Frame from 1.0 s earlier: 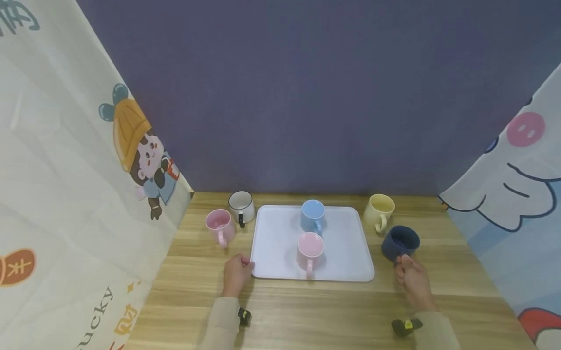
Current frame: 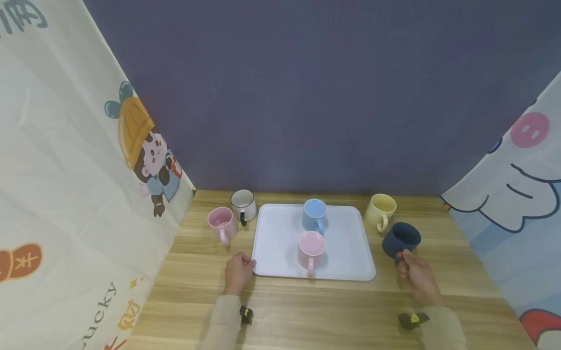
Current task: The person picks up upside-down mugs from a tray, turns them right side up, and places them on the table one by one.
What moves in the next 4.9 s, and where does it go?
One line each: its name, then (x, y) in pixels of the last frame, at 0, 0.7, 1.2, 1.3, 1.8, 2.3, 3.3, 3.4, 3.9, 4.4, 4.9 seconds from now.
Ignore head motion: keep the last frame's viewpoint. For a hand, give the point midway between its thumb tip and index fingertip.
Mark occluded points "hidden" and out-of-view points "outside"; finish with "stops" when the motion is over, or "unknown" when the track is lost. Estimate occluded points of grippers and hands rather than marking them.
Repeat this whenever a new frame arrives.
light blue mug: (315, 215) (315, 215) (315, 215) (315, 215) (316, 215) (320, 218) (336, 211) (337, 211) (335, 210) (334, 208) (326, 210)
left hand: (254, 265) (254, 265) (254, 264) (254, 264) (255, 264) (254, 265) (254, 265) (254, 265) (254, 265) (254, 264) (292, 246)
right hand: (406, 256) (354, 243) (330, 232) (327, 230) (324, 228) (333, 230) (352, 226) (353, 225) (353, 227) (352, 226) (345, 229)

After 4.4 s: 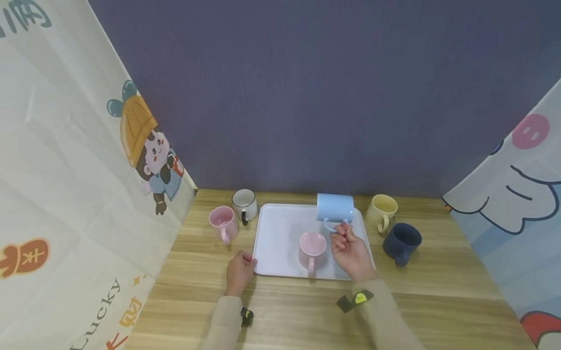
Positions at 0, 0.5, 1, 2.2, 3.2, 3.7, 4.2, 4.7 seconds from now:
light blue mug: (335, 208) (327, 209) (311, 218) (257, 229) (239, 238) stops
left hand: (255, 263) (293, 246) (308, 239) (258, 247) (238, 253) (238, 256) (237, 255) (243, 253)
right hand: (352, 226) (346, 229) (330, 238) (383, 256) (378, 268) stops

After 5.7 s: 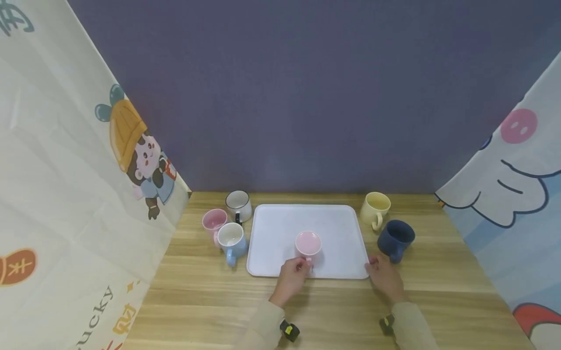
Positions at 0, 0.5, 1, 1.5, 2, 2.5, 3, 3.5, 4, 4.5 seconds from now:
tall light pink mug: (308, 249) (307, 249) (310, 250) (314, 239) (311, 232) (310, 230) (317, 233) (321, 239) (358, 239) (377, 242)
left hand: (313, 268) (310, 262) (309, 261) (305, 255) (300, 250) (300, 249) (308, 257) (322, 266) (267, 264) (262, 275)
right hand: (372, 265) (372, 266) (372, 266) (372, 266) (373, 265) (344, 260) (330, 256) (340, 263) (371, 265) (388, 264)

